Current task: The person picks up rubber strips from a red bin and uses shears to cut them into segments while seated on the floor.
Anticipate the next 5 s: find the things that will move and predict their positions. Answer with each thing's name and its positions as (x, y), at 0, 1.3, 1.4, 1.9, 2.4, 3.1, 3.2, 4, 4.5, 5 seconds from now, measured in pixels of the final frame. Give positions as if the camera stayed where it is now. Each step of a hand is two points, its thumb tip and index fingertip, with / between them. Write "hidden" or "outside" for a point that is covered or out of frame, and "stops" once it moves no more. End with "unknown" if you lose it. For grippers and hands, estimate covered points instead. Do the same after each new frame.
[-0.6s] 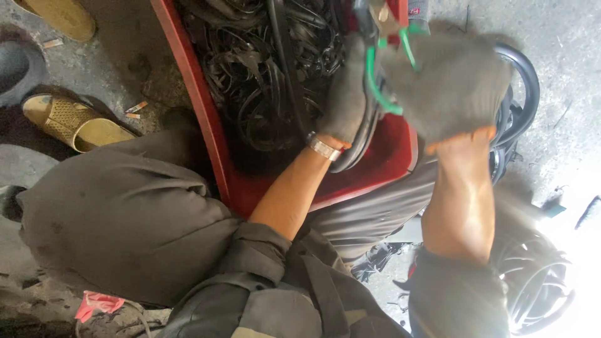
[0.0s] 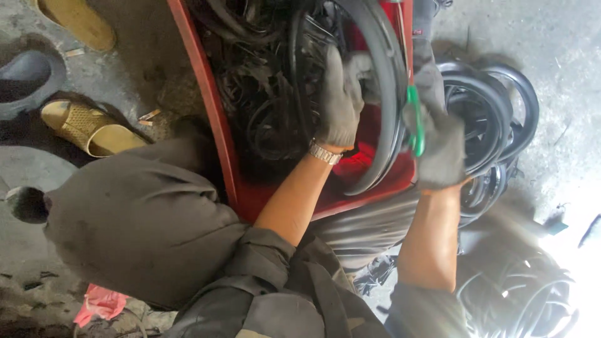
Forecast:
green-handled shears: (411, 89) (373, 158) (374, 157) (372, 144) (370, 132) (371, 101) (371, 97) (377, 40) (397, 3) (473, 77)
black rubber ring strip: (387, 75) (361, 70) (361, 71) (356, 70) (352, 70) (350, 70) (351, 71) (360, 71) (369, 66) outside
left hand: (330, 55)/(368, 56) (336, 23)/(390, 14) (337, 25)/(392, 13) (335, 25)/(387, 17) (329, 29)/(371, 43) (330, 32)/(376, 21) (331, 34)/(377, 25) (345, 46)/(380, 57) (351, 49)/(402, 56) (410, 3)/outside
right hand: (415, 106)/(409, 114) (361, 179)/(384, 175) (361, 176)/(384, 170) (360, 166)/(382, 154) (360, 157)/(383, 142) (361, 132)/(386, 128) (363, 128)/(388, 125) (371, 78)/(402, 75) (415, 0)/(433, 4) (446, 100)/(460, 80)

